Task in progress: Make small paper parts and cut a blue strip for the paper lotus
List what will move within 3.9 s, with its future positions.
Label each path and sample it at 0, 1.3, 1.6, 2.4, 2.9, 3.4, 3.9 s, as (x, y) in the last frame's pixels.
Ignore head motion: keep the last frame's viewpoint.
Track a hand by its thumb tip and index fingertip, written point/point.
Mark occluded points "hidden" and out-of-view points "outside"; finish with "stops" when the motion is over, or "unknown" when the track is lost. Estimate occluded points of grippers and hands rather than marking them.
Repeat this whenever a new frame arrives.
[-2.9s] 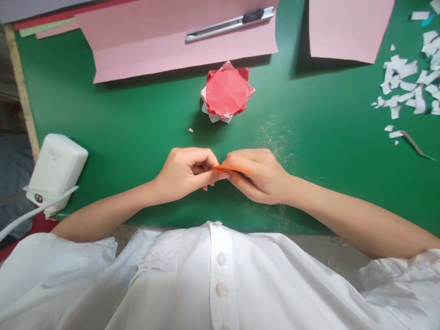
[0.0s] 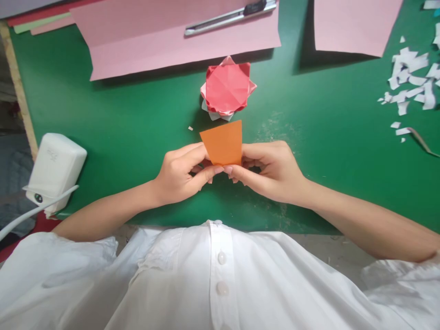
orange paper piece: (223, 144) (237, 137) (249, 141) (251, 147) (249, 154) (249, 149) (257, 139)
left hand: (220, 166)/(220, 167) (226, 172)/(220, 164) (227, 183)/(223, 171) (231, 163)/(220, 160) (229, 159)/(222, 158) (227, 163)/(223, 161) (222, 159)/(223, 156)
right hand: (225, 167)/(228, 170) (226, 163)/(226, 169) (223, 177)/(223, 174) (231, 157)/(229, 163) (232, 157)/(239, 168) (231, 157)/(232, 165) (235, 154)/(238, 166)

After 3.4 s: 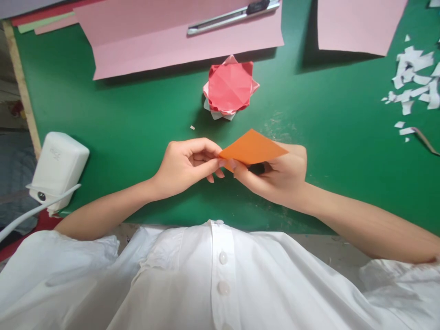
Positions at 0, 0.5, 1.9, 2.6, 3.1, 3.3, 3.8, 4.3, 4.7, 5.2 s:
orange paper piece: (252, 148) (259, 139) (257, 152) (253, 152) (255, 135) (248, 134) (247, 131) (250, 143) (250, 135) (248, 136)
left hand: (230, 163)/(225, 161) (224, 159)/(225, 156) (228, 166)/(222, 161) (234, 173)/(221, 165) (223, 164)/(226, 153) (224, 167)/(228, 166) (223, 164)/(222, 164) (227, 162)/(214, 159) (221, 160)/(213, 158) (218, 158)/(212, 155)
right hand: (233, 157)/(235, 165) (237, 153)/(240, 165) (234, 158)/(238, 166) (233, 162)/(233, 168) (236, 155)/(238, 164) (233, 156)/(238, 164) (232, 156)/(233, 158) (236, 156)/(237, 164) (239, 149)/(239, 149) (242, 145)/(240, 146)

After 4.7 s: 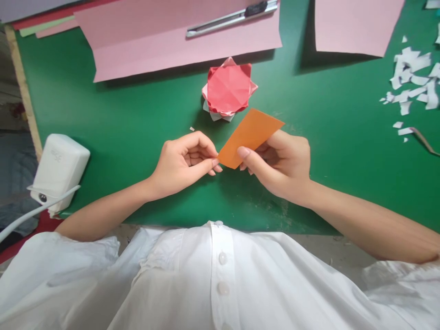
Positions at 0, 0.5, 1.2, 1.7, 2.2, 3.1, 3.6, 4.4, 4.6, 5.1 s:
orange paper piece: (249, 137) (247, 137) (248, 155) (244, 158) (246, 157) (242, 152) (240, 153) (234, 155) (233, 155) (227, 156)
left hand: (220, 161)/(212, 159) (217, 159)/(211, 157) (223, 167)/(211, 162) (224, 165)/(209, 163) (227, 169)/(209, 164) (227, 171)/(219, 165) (226, 171)/(217, 167) (231, 178)/(217, 171) (232, 175)/(219, 173) (229, 173)/(228, 170)
right hand: (237, 150)/(238, 150) (240, 146)/(239, 147) (229, 157)/(227, 160) (229, 159)/(226, 164) (228, 161)/(224, 167) (229, 161)/(224, 164) (229, 162)/(223, 164) (227, 165)/(222, 169) (226, 165)/(221, 169) (225, 172)/(225, 172)

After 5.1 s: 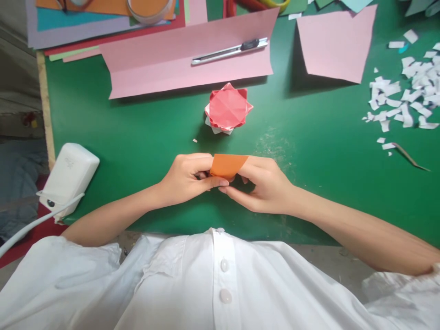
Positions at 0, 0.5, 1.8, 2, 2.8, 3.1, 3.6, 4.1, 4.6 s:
orange paper piece: (228, 166) (227, 163) (223, 158) (215, 152) (222, 157) (216, 151) (231, 164) (223, 153) (222, 144)
left hand: (230, 181)/(228, 179) (228, 179)/(226, 169) (231, 182)/(224, 173) (230, 171)/(220, 167) (229, 172)/(219, 172) (227, 166)/(218, 167) (228, 191)/(226, 178) (226, 165)/(220, 166) (223, 164)/(219, 163)
right hand: (225, 181)/(225, 181) (229, 172)/(227, 176) (226, 175)/(226, 180) (230, 168)/(229, 175) (224, 173)/(233, 180) (233, 166)/(234, 181) (224, 182)/(231, 184) (230, 165)/(229, 177) (226, 167)/(227, 176)

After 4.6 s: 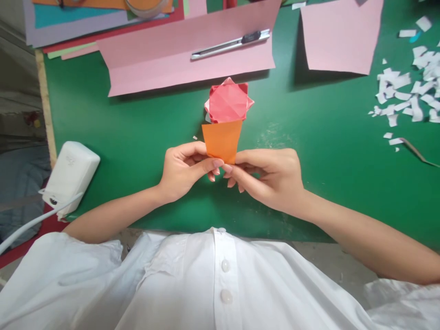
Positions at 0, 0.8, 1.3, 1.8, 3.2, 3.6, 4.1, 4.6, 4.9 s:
orange paper piece: (222, 141) (224, 145) (226, 139) (224, 142) (224, 142) (232, 130) (229, 137) (234, 137) (235, 135)
left hand: (223, 162)/(219, 160) (222, 159)/(210, 162) (223, 157)/(210, 158) (222, 160)/(211, 156) (225, 159)/(209, 161) (244, 144)/(222, 151) (238, 150)/(222, 152) (242, 152)/(221, 153) (243, 150)/(220, 153)
right hand: (226, 165)/(227, 174) (229, 163)/(230, 178) (221, 165)/(222, 172) (226, 164)/(223, 173) (220, 170)/(223, 170) (240, 153)/(235, 163) (231, 157)/(230, 164) (234, 159)/(232, 164) (230, 164)/(232, 165)

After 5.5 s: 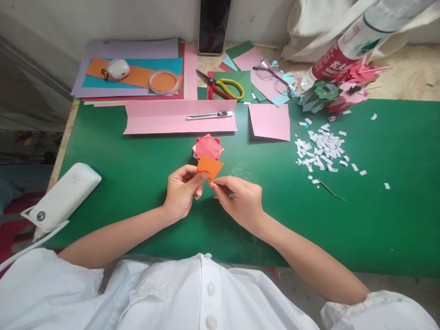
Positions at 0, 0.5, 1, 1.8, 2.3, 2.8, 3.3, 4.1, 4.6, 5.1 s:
orange paper piece: (210, 168) (211, 177) (208, 170) (209, 170) (211, 180) (209, 169) (209, 170) (208, 167) (208, 170) (207, 174)
left hand: (211, 172)/(201, 175) (214, 181)/(204, 179) (209, 173)/(200, 174) (208, 173)/(201, 173) (211, 178)/(202, 175) (207, 169)/(198, 171) (207, 168)/(199, 168) (205, 166)/(197, 169) (205, 167)/(199, 169) (207, 171)/(200, 171)

